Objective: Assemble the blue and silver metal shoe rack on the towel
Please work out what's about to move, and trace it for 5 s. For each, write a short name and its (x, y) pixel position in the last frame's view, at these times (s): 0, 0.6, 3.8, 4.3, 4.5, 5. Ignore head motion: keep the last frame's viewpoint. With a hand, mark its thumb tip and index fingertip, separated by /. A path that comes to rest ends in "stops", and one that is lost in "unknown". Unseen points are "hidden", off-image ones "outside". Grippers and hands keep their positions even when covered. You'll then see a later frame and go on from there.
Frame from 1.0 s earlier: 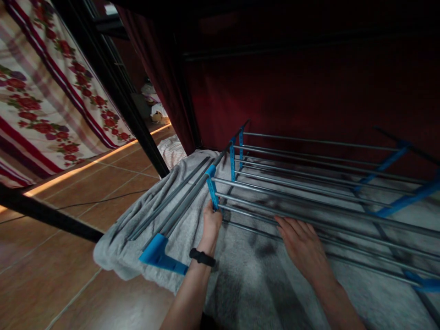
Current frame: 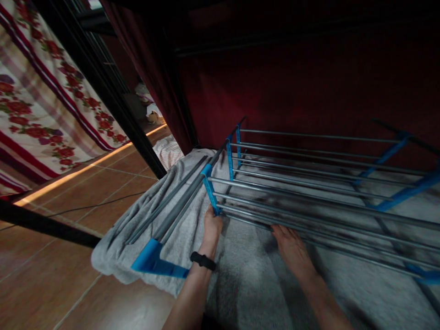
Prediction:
blue and silver shoe rack frame: (297, 191) (296, 192) (302, 185) (301, 186) (304, 189) (313, 199)
silver metal rod: (292, 234) (293, 235) (298, 230) (297, 229) (299, 233) (306, 244)
left hand: (221, 218)/(222, 207) (222, 221)/(224, 208) (222, 201)/(221, 204) (223, 202)/(222, 202) unknown
right hand: (276, 235)/(269, 226) (281, 236)/(269, 226) (420, 268)/(417, 260) unknown

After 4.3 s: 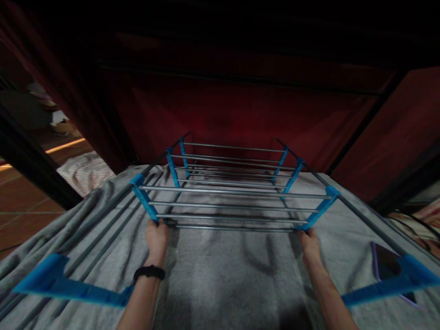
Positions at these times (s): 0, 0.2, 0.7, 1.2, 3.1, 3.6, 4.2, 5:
silver metal rod: (110, 240) (110, 240) (110, 240) hidden (207, 312) (215, 314) (215, 299) (232, 293)

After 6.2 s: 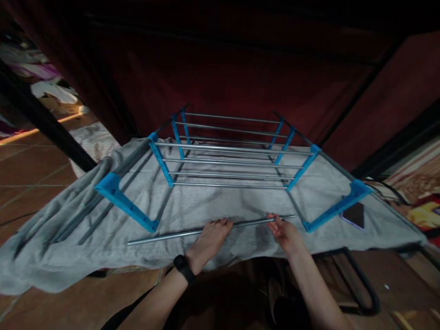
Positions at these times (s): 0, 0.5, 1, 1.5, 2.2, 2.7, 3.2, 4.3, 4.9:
silver metal rod: (217, 228) (217, 228) (221, 228) (222, 227) (225, 226) (234, 229) (235, 231) (240, 226) (241, 226)
left hand: (225, 231)/(232, 229) (234, 230)/(238, 228) (239, 231)/(243, 229) (241, 231)/(245, 230) (241, 230)/(246, 229) (238, 234)/(244, 234) (238, 239)/(244, 237) (153, 215)/(154, 213) (154, 236)/(158, 225)
right hand: (275, 218)/(276, 216) (279, 219)/(280, 220) (284, 224)/(285, 222) (288, 227)/(287, 226) (312, 233)/(307, 229) (305, 232)/(306, 235) (281, 239)/(278, 225) (276, 237)/(267, 226) (278, 237)/(265, 226)

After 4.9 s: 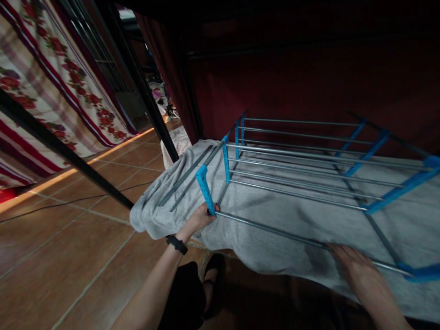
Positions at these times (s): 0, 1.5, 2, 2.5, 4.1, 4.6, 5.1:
left hand: (216, 219)/(218, 211) (220, 220)/(220, 213) (218, 216)/(214, 217) (219, 214)/(215, 214) (205, 210)/(210, 210) (186, 204)/(187, 197) (189, 204)/(191, 201)
right hand: (347, 264)/(328, 246) (347, 262)/(339, 247) (408, 269)/(411, 261) (407, 271)/(405, 268) unknown

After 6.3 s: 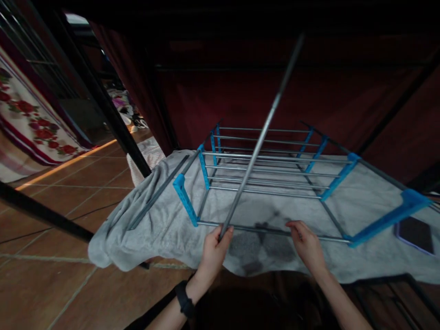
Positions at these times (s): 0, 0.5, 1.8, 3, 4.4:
silver metal rod: (261, 142) (313, 215) (266, 206) (265, 207) (264, 201)
left hand: (231, 229)/(227, 241) (228, 226)/(226, 231) (229, 205)/(231, 205) (241, 210)/(247, 207) (220, 201)/(224, 200)
right hand: (294, 230)/(286, 226) (306, 222)/(303, 219) (301, 211)/(301, 212) (307, 210)/(310, 210) (320, 212)/(321, 210)

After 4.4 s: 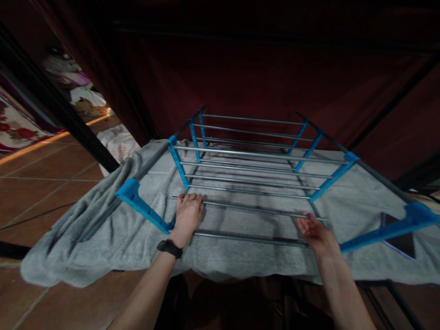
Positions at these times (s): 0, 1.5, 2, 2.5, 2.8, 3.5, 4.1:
silver metal rod: (247, 207) (241, 196) (207, 190) (204, 185) (231, 144) (256, 201) (243, 206)
left hand: (197, 206)/(203, 203) (220, 187)/(213, 178) (243, 201)/(240, 190) (236, 200)/(232, 180) (223, 191)/(224, 174) (222, 203)/(230, 199) (219, 207)/(227, 203)
right hand: (309, 217)/(310, 215) (314, 223)/(314, 216) (278, 216)/(278, 211) (272, 219)/(271, 215) (282, 217)/(282, 212) (286, 216)/(285, 210) (288, 211)/(286, 207)

